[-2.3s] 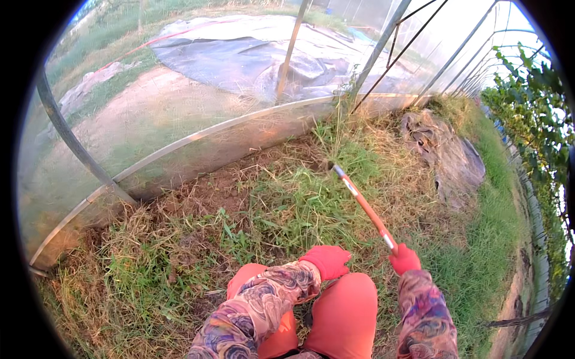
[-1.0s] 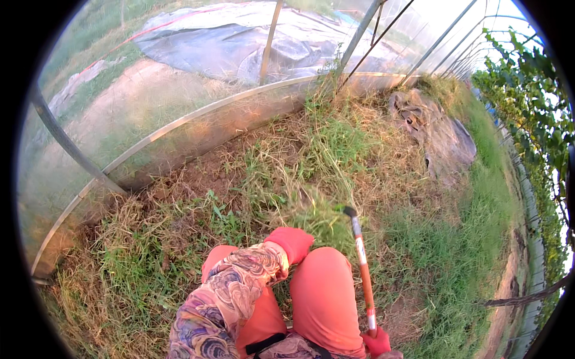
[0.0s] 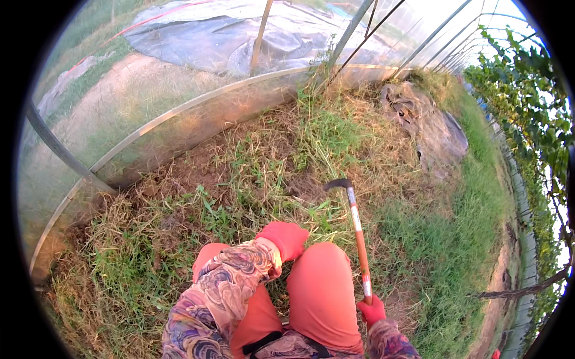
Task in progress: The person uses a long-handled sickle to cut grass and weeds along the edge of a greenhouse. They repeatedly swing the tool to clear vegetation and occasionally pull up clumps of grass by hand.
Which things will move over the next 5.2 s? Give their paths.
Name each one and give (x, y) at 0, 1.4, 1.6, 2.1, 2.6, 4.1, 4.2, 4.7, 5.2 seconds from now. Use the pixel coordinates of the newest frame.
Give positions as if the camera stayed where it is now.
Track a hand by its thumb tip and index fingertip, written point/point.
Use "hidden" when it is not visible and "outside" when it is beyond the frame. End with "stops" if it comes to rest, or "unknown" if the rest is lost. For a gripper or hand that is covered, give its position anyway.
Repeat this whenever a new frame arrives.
long-handled sickle: (359, 235) (335, 176) (315, 165) (310, 213) (296, 146) (355, 207) (346, 207) (301, 187) (358, 194)
left hand: (302, 249)/(297, 240) (300, 248)/(299, 241) (298, 247)/(298, 242) (301, 248)/(299, 243) (309, 248)/(306, 241) (307, 248)/(306, 243) (306, 250)/(305, 246) (301, 246)/(299, 241) (304, 233)/(298, 221)
right hand: (358, 304)/(363, 305) (353, 258)/(354, 260) (331, 227)/(333, 234) (337, 270)/(338, 273) (338, 206)/(348, 205) (385, 273)/(392, 271) (368, 277)/(372, 277) (334, 245)/(337, 251) (357, 275)/(358, 276)

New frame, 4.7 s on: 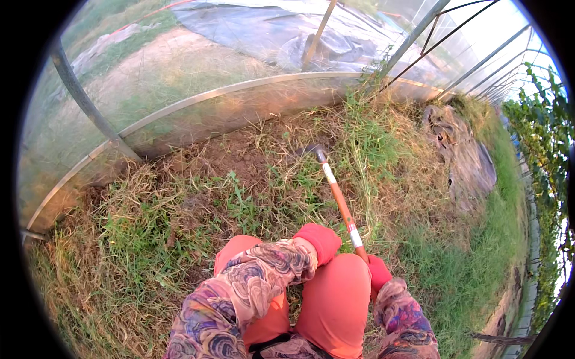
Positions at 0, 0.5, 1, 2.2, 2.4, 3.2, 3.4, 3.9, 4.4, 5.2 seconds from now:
long-handled sickle: (337, 193) (391, 211) (388, 221) (370, 244) (372, 234) (389, 238) (361, 229) (363, 259) (357, 253) (348, 237)
left hand: (327, 253)/(326, 248) (331, 240)/(328, 227) (318, 188)/(331, 173) (290, 192)/(306, 181) (300, 196)/(301, 189) (284, 246)/(283, 242) (283, 261)/(285, 256) (270, 270)/(273, 260) (280, 254)/(272, 240) (290, 217)/(287, 213)
right hand: (357, 257)/(358, 264) (372, 291)/(372, 293) (368, 297)/(371, 297) (359, 313)/(360, 311) (359, 304)/(361, 303) (366, 317)/(368, 318) (357, 302)/(360, 304) (360, 348)/(363, 348) (353, 326)/(354, 326) (343, 310)/(344, 307)

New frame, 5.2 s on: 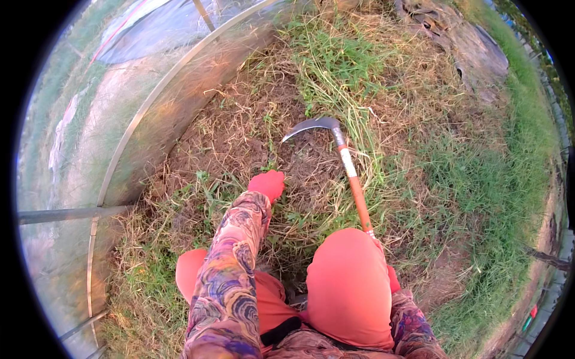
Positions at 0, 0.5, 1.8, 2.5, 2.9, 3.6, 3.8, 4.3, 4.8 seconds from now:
long-handled sickle: (354, 182) (337, 191) (434, 225) (411, 202) (390, 190) (401, 130) (342, 79) (339, 102) (339, 70)
clump of long green grass: (322, 220) (322, 220) (346, 205) (102, 259) (156, 304) hidden hidden hidden hidden
left hand: (281, 184)/(278, 180) (263, 186)/(261, 180) (324, 209)/(325, 188) (85, 300)/(65, 284) outside/(166, 357) (321, 281)/(317, 258) (330, 293)/(326, 277) (328, 294)/(322, 276) (320, 303)/(313, 293)
right hand: (370, 273)/(373, 266) (369, 285)/(372, 276) (396, 315)/(399, 314) (385, 290)/(386, 279) (385, 280)/(383, 270) (394, 245)/(396, 232) (360, 180)/(365, 170) (355, 189)/(363, 186) (351, 163)/(358, 160)

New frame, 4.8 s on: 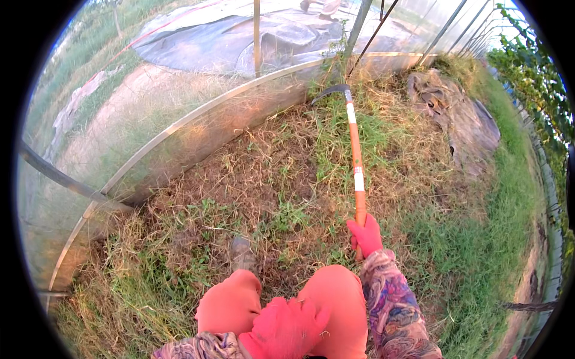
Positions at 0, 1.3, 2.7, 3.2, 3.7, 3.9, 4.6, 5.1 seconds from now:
long-handled sickle: (355, 144) (340, 130) (355, 160) (396, 214) (364, 140) (364, 156) (408, 210) (335, 163)
right hand: (350, 222)/(355, 221) (360, 202)/(370, 197) (343, 207)/(346, 213) (376, 293)/(377, 290) (345, 177)/(348, 183) (353, 220)/(357, 223) (380, 297)/(384, 295) (331, 218)/(336, 221)

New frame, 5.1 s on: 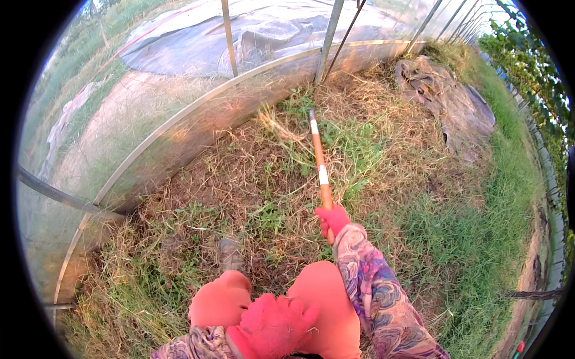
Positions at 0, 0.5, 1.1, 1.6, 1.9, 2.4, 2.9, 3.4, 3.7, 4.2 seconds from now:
long-handled sickle: (319, 157) (370, 234) (342, 125) (356, 175) (360, 179) (325, 179) (372, 154) (349, 143) (328, 191) (371, 143)
left hand: (308, 329)/(306, 319) (307, 337)/(305, 322) (310, 336)/(306, 321) (307, 338)/(307, 320) (310, 345)/(313, 326) (308, 334)/(306, 321) (321, 336)/(322, 322) (318, 328)/(315, 316) (319, 334)/(319, 319) (322, 337)/(322, 324)
right hand: (319, 213)/(324, 216) (364, 320)/(368, 317) (336, 188)/(342, 191) (345, 253)/(351, 254) (349, 262)/(354, 262) (321, 246)/(325, 246) (352, 224)/(357, 227) (332, 183)/(335, 190) (324, 262)/(331, 261) (350, 193)/(352, 200)

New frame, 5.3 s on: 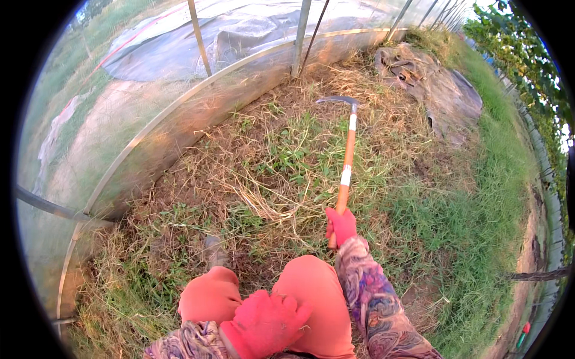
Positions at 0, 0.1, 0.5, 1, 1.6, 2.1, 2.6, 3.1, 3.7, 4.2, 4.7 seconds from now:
long-handled sickle: (349, 153) (335, 149) (329, 193) (341, 152) (332, 194) (321, 125) (329, 193) (311, 158) (355, 165) (353, 204) (371, 168)
left hand: (302, 328)/(300, 315) (301, 325)/(299, 312) (295, 326)/(292, 313) (295, 333)/(295, 317) (292, 334)/(293, 318) (296, 336)/(299, 317) (293, 336)/(294, 318) (296, 329)/(292, 313) (304, 325)/(301, 307) (291, 316)/(286, 296) (292, 317)/(289, 297)
right hand: (328, 212)/(333, 216) (315, 200)/(321, 204) (315, 261)/(323, 261) (323, 223)/(329, 225) (325, 269)/(331, 269) (314, 187)/(321, 190) (326, 269)/(332, 268) (308, 233)/(311, 235) (337, 240)/(343, 240) (331, 275)/(338, 275) (344, 230)/(350, 233)

